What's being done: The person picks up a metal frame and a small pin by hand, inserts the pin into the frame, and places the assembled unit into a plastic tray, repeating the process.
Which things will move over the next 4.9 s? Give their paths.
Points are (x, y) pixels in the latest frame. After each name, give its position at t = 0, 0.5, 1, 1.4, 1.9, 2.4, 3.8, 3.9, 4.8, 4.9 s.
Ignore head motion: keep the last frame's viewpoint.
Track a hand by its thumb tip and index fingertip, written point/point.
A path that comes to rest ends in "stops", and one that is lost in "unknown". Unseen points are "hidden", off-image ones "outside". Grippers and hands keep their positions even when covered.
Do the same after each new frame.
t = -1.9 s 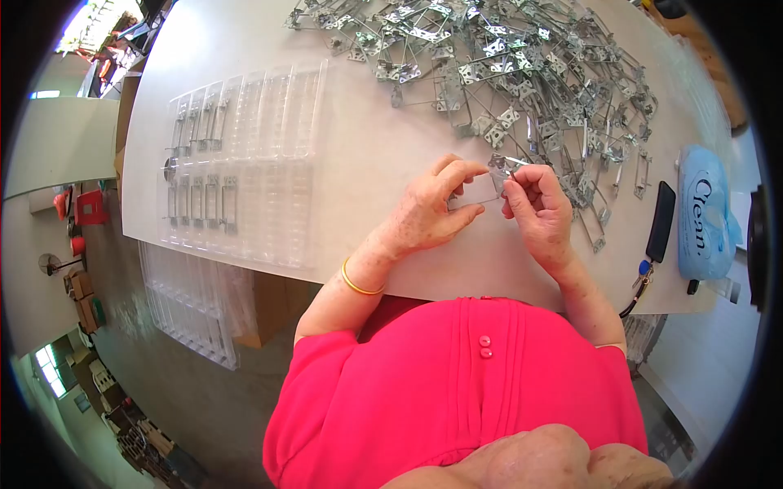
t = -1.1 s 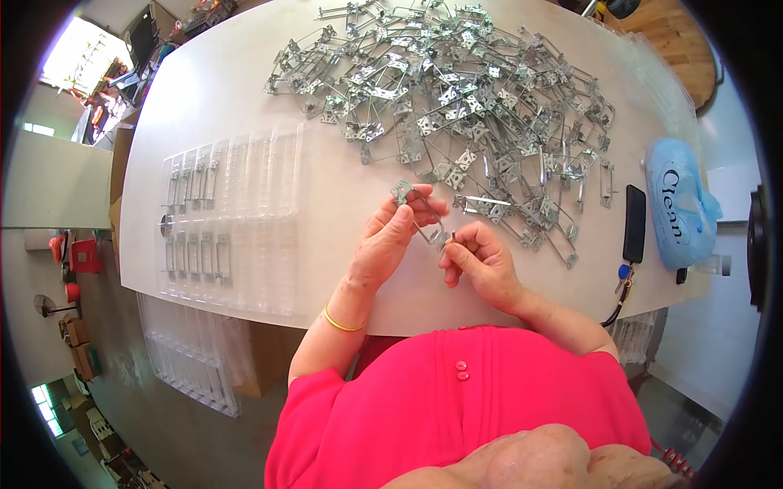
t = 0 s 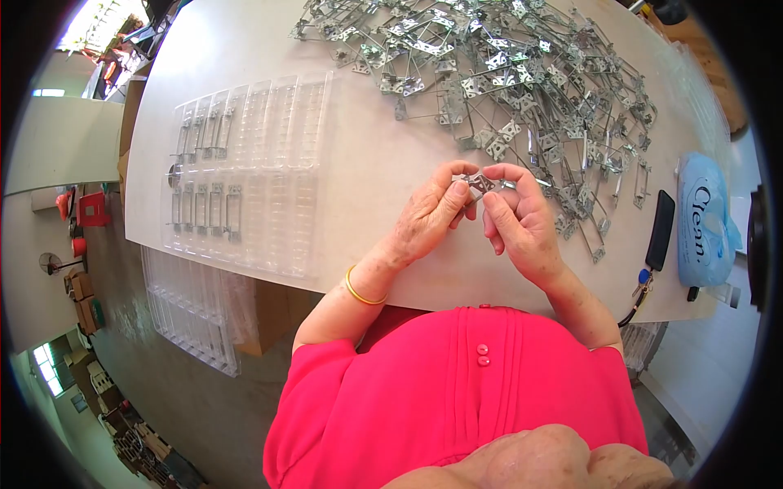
small metal pin: (486, 186) (486, 188) (485, 187) (488, 187) (499, 216) (512, 182) (489, 183) (494, 190) (484, 187) (481, 186)
left hand: (463, 181)/(475, 175) (471, 188)/(472, 170) (476, 200)/(477, 170) (476, 203)/(472, 173) (482, 209)/(480, 185) (459, 177)/(483, 184) (474, 201)/(477, 178) (476, 203)/(480, 182) (459, 180)/(475, 179) (469, 191)/(475, 178)
right hand: (494, 197)/(489, 175) (494, 200)/(487, 179) (496, 195)/(484, 177) (494, 196)/(488, 194) (502, 183)/(499, 198) (534, 183)/(533, 181) (502, 189)/(487, 189) (506, 187)/(491, 192) (496, 198)/(506, 198) (491, 200)/(502, 203)

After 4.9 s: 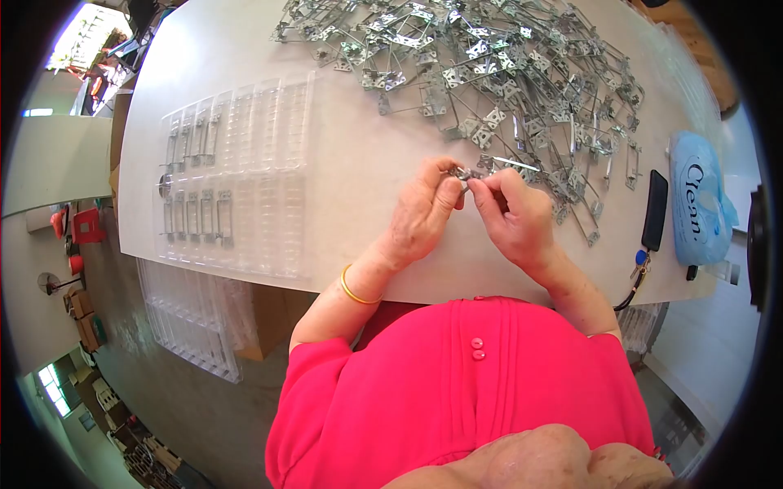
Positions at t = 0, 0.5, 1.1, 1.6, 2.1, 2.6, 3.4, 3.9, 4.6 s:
metal frame with end plates: (459, 180) (444, 185) (457, 201) (459, 175) (433, 174) (455, 174) (461, 176) (464, 181) (489, 209)
small metal pin: (467, 175) (476, 170) (485, 168) (502, 163) (493, 176) (468, 173) (473, 178) (470, 174) (514, 131)
left hand: (455, 180)/(462, 168) (429, 157)/(452, 162) (443, 163)/(469, 169) (447, 196)/(466, 145) (425, 160)/(452, 151) (459, 183)/(461, 178) (460, 187)/(454, 177) (463, 192)/(455, 187) (487, 224)/(477, 216)
right hand: (479, 188)/(490, 190) (487, 182)/(495, 191) (490, 177)/(489, 180) (509, 169)/(500, 177) (504, 183)/(495, 188) (478, 186)/(473, 186) (479, 190)/(481, 194) (485, 181)/(481, 167) (518, 144)/(512, 154)

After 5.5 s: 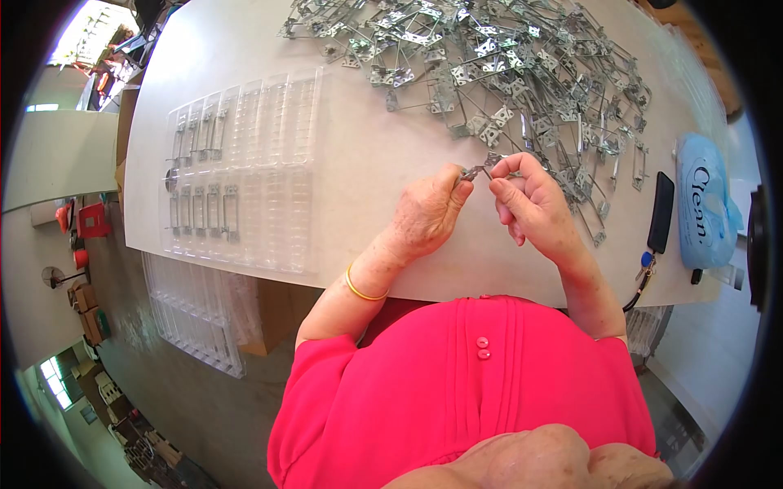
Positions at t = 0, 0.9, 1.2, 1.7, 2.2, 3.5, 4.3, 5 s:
metal frame with end plates: (469, 175) (491, 204) (477, 184) (477, 185) (459, 165) (381, 179) (224, 176) (232, 130)
small metal pin: (488, 175) (507, 192) (503, 177) (479, 174) (496, 187) (493, 208) stops
left hand: (470, 187)/(463, 182) (487, 211)/(477, 212) (473, 188)/(481, 203) (476, 192)/(479, 189) (460, 179)/(451, 170) (357, 204)/(351, 206) (214, 174)/(216, 182) (221, 142)/(218, 144)
right hand: (498, 181)/(495, 183) (506, 164)/(505, 178) (522, 161)/(519, 166) (492, 190)/(501, 186) (511, 198)/(512, 205) (505, 216)/(506, 220) stops

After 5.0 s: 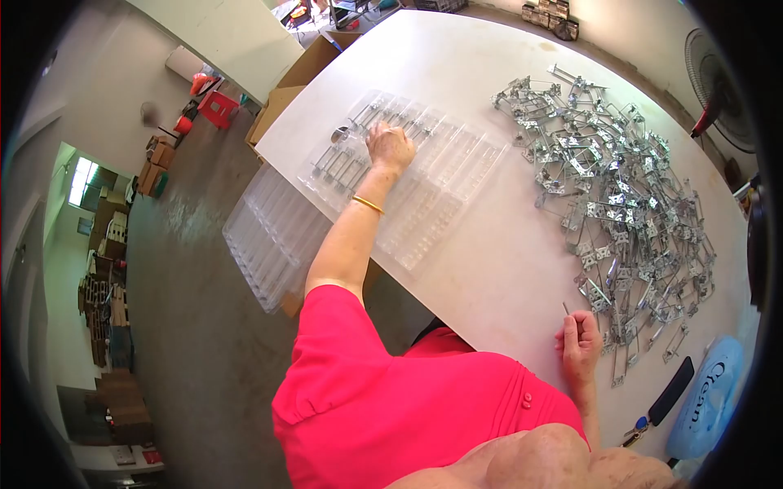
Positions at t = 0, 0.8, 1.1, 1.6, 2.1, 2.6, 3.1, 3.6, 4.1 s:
small metal pin: (565, 309) (564, 309) (565, 310) (579, 311) (586, 312) (583, 308) (563, 312) stops
left hand: (408, 140)/(403, 139) (417, 143)/(411, 138) (504, 224)/(501, 212) (534, 275)/(533, 240) (533, 276)/(533, 239) (532, 275)/(534, 240) (533, 273)/(537, 239) (533, 273)/(537, 239) (546, 217)/(551, 197)

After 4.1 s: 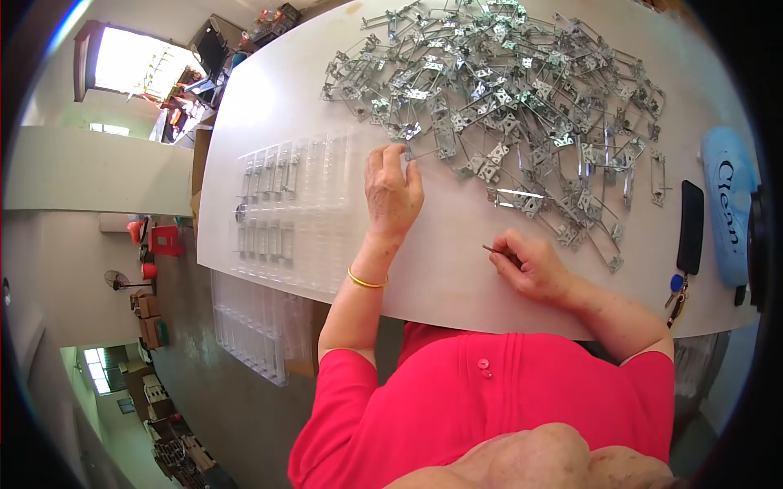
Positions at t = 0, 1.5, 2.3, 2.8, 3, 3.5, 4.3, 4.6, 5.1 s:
small metal pin: (492, 249) (493, 232) (481, 188) (482, 186) (481, 187) (477, 193) (476, 195) (480, 202) (509, 165)
metal frame with end plates: (426, 148) (455, 213) (475, 213) (471, 216) (474, 213) (476, 206) (483, 206) (487, 216) (482, 214)
left hand: (414, 166)/(403, 146) (440, 200)/(465, 195) (458, 211)/(473, 200) (446, 196)/(471, 199) (450, 200)/(472, 196) (458, 206)/(468, 190) (466, 221)/(468, 193) (471, 226)/(473, 199) (470, 225)/(476, 206)
right hand: (499, 262)/(503, 254) (499, 243)/(497, 242) (482, 195)/(485, 197) (490, 191)/(491, 191) (487, 197)/(490, 192) (486, 202)/(488, 196) (484, 197)/(480, 196) (484, 202)/(487, 204) (517, 168)/(512, 171)

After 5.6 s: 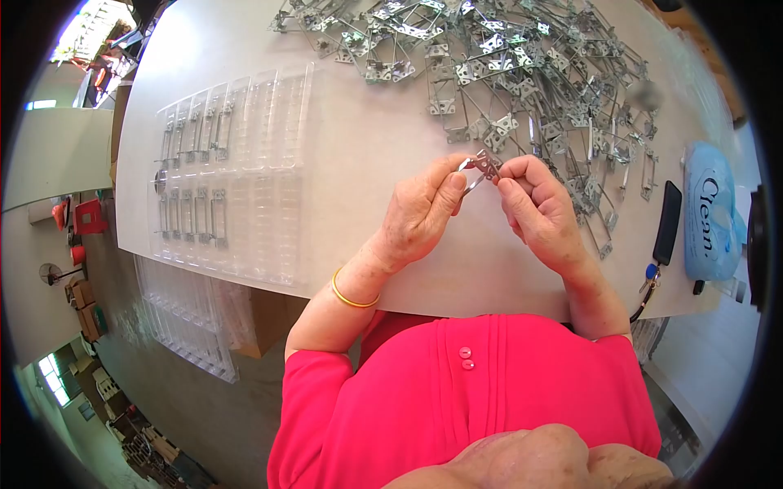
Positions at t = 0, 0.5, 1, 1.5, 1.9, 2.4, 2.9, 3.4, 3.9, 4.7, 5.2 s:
small metal pin: (495, 175) (497, 174) (514, 202) (539, 173) (498, 177) (490, 180) (517, 161) (535, 159) (514, 169) (501, 173) (500, 175)
metal frame with end plates: (473, 174) (473, 173) (488, 193) (485, 189) (479, 181) (485, 180) (480, 182) (477, 198) (458, 169) (469, 172) (468, 172)
left hand: (463, 174)/(475, 161) (468, 187)/(470, 161) (472, 203)/(487, 180) (475, 193)/(489, 182) (472, 188)/(481, 168) (472, 193)/(471, 151) (464, 179)/(476, 159) (427, 165)/(479, 156) (451, 189)/(481, 153) (472, 183)/(482, 190) (469, 185)/(469, 182)
right hand: (505, 185)/(502, 186) (506, 184)/(503, 184) (516, 171)/(503, 184) (548, 158)/(548, 166) (507, 190)/(519, 187) (501, 184)/(502, 199) (516, 178)/(517, 179) (527, 175)/(533, 168) (515, 180)/(517, 178) (517, 186)/(499, 197) (513, 187)/(499, 191)

